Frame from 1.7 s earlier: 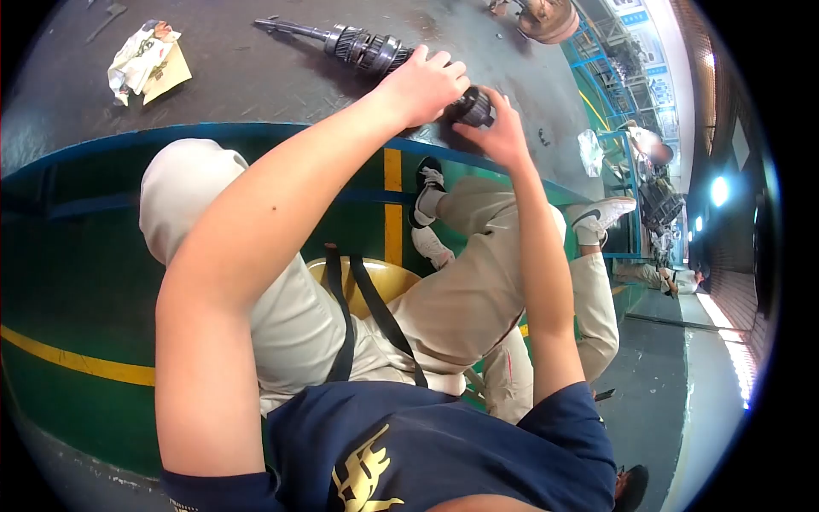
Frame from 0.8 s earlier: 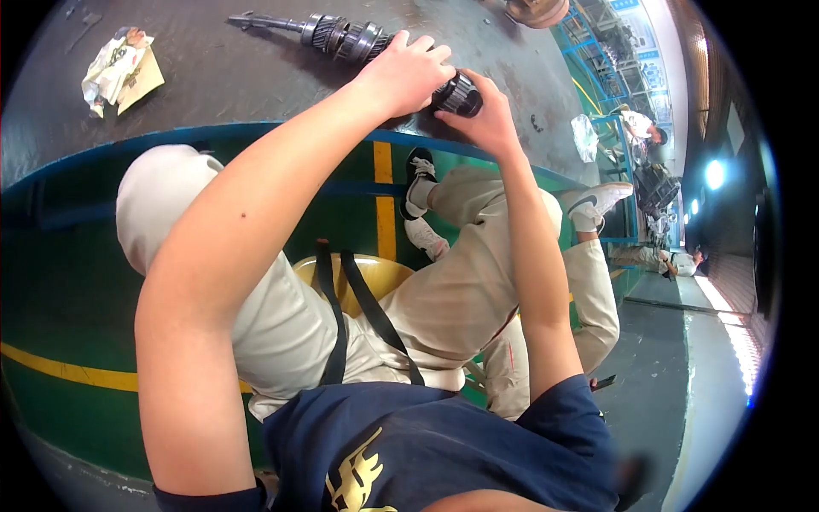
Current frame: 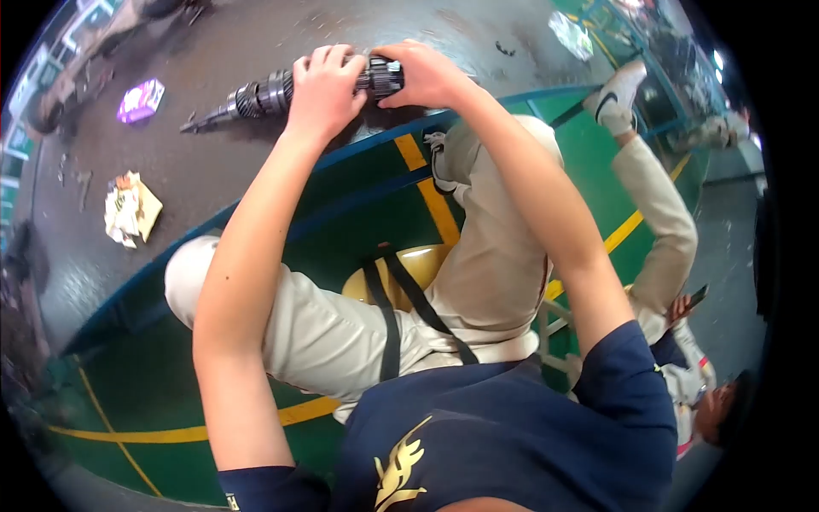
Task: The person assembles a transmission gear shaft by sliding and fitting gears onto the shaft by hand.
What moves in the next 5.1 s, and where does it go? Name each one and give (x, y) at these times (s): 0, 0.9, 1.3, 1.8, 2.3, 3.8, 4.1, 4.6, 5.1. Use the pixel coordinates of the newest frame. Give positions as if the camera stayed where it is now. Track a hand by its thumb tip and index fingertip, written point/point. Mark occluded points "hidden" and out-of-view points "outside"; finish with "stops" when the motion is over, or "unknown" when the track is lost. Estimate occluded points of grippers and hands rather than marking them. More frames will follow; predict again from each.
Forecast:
steel transmission gear shaft: (297, 88) (326, 61) (328, 67) (332, 84) (321, 80) (329, 89) (334, 105) (320, 72) (319, 69)
dark splined gear hub: (383, 77) (380, 62) (384, 60) (390, 72) (384, 64) (388, 76) (391, 84) (370, 57) (372, 57)
left hand: (359, 90)/(359, 63) (229, 108)/(232, 96) (240, 106)/(241, 99) (240, 127)/(241, 119) (246, 129)/(242, 122) (245, 135)/(241, 125) (247, 157)/(245, 144) (235, 112)/(232, 108) (261, 109)/(252, 78)
right hand: (385, 98)/(377, 51) (407, 73)/(403, 67) (409, 66)/(399, 55) (412, 80)/(402, 65) (406, 72)/(396, 63) (413, 76)/(406, 72) (416, 85)/(408, 75) (380, 60)/(356, 33) (358, 52)/(356, 39)

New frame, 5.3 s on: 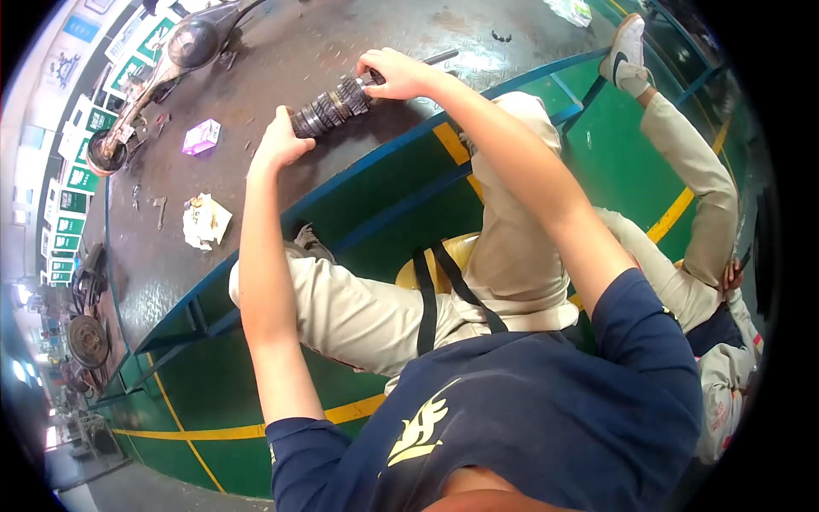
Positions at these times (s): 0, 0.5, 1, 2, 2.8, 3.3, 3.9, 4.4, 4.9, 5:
dark splined gear hub: (375, 82) (378, 86) (380, 84) (412, 80) (393, 88) (389, 84) (395, 81) (407, 77) (418, 71) (416, 76)
left hand: (310, 142)/(290, 111) (334, 133)/(314, 98) (342, 124)/(318, 99) (370, 111)/(348, 76) (366, 112)/(349, 75) (362, 116)/(342, 74) stops
right hand: (368, 92)/(358, 70) (373, 108)/(347, 71) (379, 97)/(359, 75) (421, 93)/(402, 66) (385, 112)/(364, 74) (404, 104)/(380, 73) (383, 104)/(369, 76) (401, 90)/(394, 75) (418, 85)/(400, 52) (424, 94)/(396, 55)

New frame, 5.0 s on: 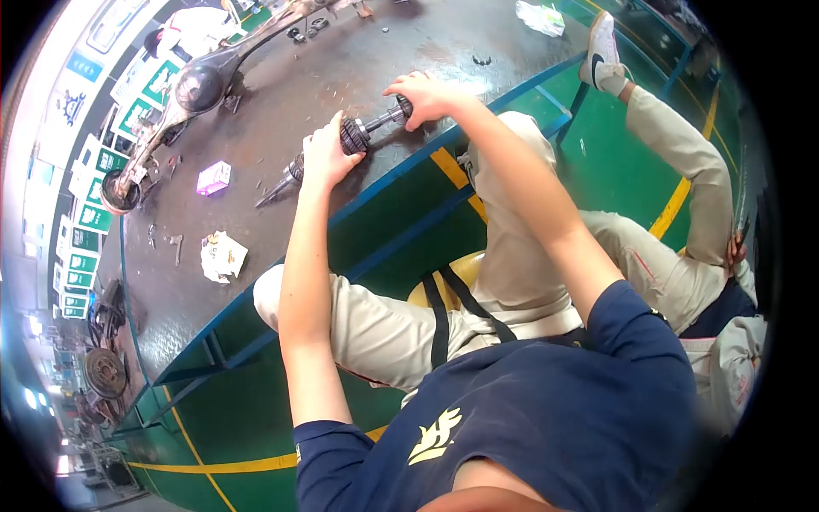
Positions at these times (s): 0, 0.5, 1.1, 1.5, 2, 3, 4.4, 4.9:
dark splined gear hub: (406, 109) (412, 107) (393, 116) (379, 124) (376, 125) (399, 112) (395, 111) (406, 111)
right hand: (415, 125)/(386, 91) (435, 123)/(402, 88) (404, 135)/(389, 104) (396, 141)/(379, 108) (394, 144)/(380, 114) (397, 124)/(387, 111) (396, 130)/(387, 109) (419, 106)/(414, 88)

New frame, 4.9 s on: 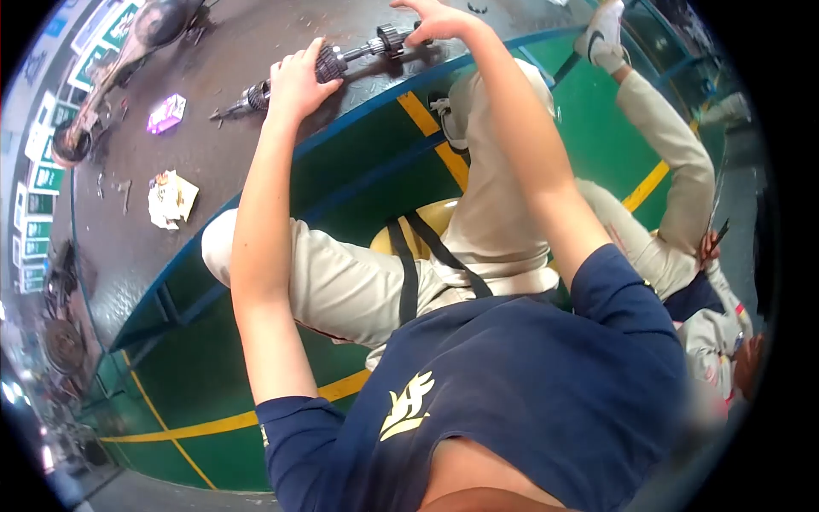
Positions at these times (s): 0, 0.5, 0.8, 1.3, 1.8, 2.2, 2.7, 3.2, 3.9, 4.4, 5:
steel transmission gear shaft: (321, 67) (323, 66) (325, 66) (324, 64) (322, 62) (316, 66) (315, 71) (314, 72) (312, 73) (305, 80) (305, 80)
dark splined gear hub: (392, 41) (386, 43) (388, 41) (372, 50) (359, 57) (351, 60) (354, 59) (355, 57) (355, 55) (356, 53) (358, 48)
left hand: (339, 79)/(324, 39) (339, 82)/(323, 39) (338, 80)/(324, 39) (339, 82)/(313, 38) (338, 82)/(315, 41) (340, 80)/(320, 44) (236, 111)/(244, 82) (243, 112)/(245, 101) (253, 115)/(249, 109) stops
right hand: (408, 38)/(404, 20) (397, 43)/(390, 29) (401, 39)/(396, 33) (394, 58)/(378, 44) (376, 67)/(348, 32) (370, 72)/(344, 34) (369, 70)/(343, 37) (368, 67)/(343, 35) (372, 60)/(344, 35) (365, 71)/(334, 18) (377, 62)/(334, 20)

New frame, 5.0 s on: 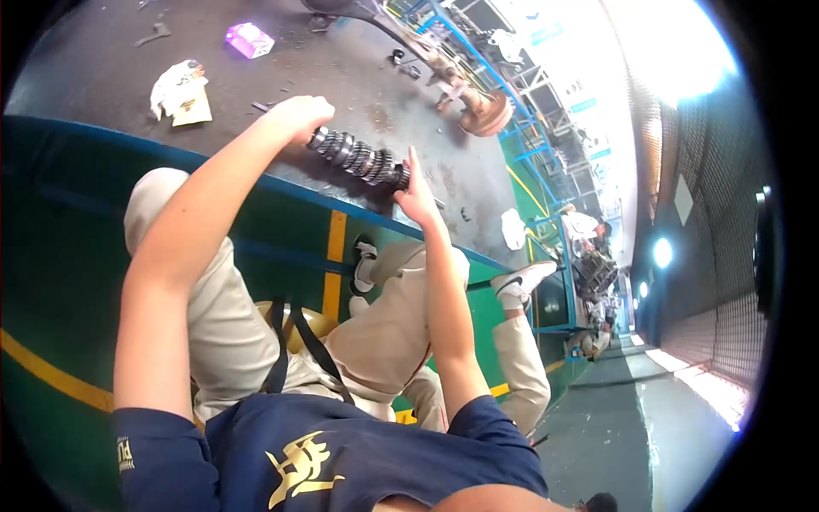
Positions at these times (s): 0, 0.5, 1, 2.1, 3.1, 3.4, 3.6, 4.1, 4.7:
steel transmission gear shaft: (361, 159) (359, 155) (361, 155) (361, 153) (357, 156) (368, 167) (356, 163) (383, 153) (374, 163)
left hand: (317, 135)/(315, 125) (313, 129)/(317, 123) (307, 129)/(316, 122) (300, 129)/(299, 120) (297, 130)/(296, 121) (304, 135)/(303, 126) (303, 139)/(301, 136) (322, 112)/(331, 105) (313, 118)/(321, 112)
right hand: (399, 195)/(412, 148) (434, 214)/(449, 182) (409, 195)/(412, 186) (405, 186)/(400, 180) (405, 192)/(405, 189) (408, 200)/(410, 195) (407, 194)/(409, 191) (425, 189)/(427, 187) (414, 197)/(419, 194)

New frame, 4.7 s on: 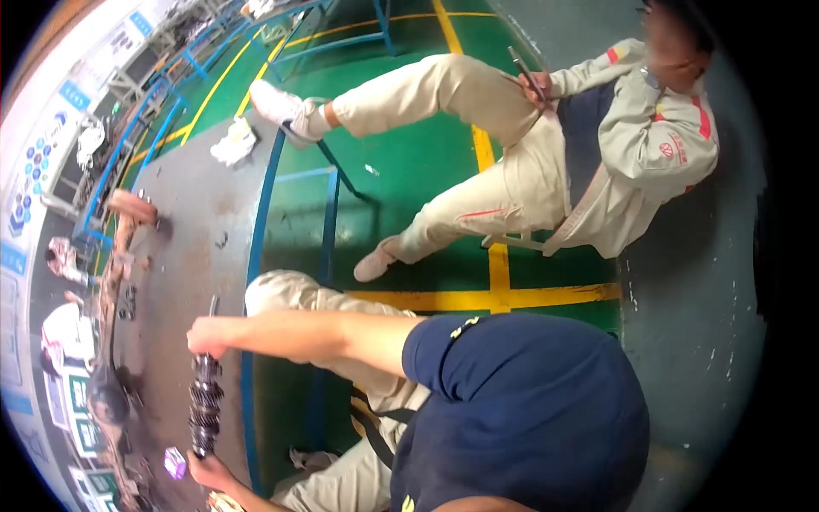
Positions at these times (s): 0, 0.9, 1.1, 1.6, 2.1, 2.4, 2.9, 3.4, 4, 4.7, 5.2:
steel transmission gear shaft: (205, 403) (210, 390) (212, 379) (211, 382) (215, 387) (212, 385) (213, 386) (213, 386) (210, 389) (209, 384) (209, 382)
dark splined gear hub: (205, 365) (213, 354) (217, 340) (216, 342) (218, 347) (215, 348) (215, 349) (214, 360) stops
left hand: (200, 455)/(194, 451) (210, 438)/(192, 431) (205, 433)/(193, 422) (202, 431)/(200, 427) (209, 436)/(208, 433) (207, 435)/(205, 432) (210, 434)/(206, 429) (218, 435)/(210, 428) (217, 396)/(181, 391) (220, 391)/(196, 381) (218, 388)/(196, 378)
right hand: (214, 356)/(210, 350) (218, 346)/(213, 341) (221, 327)/(218, 326) (217, 328)/(213, 328) (220, 334)/(217, 335) (218, 334)/(215, 335) (222, 338)/(217, 337) (233, 363)/(199, 360) (228, 375)/(199, 364) (225, 377)/(204, 366) (226, 374)/(206, 362)

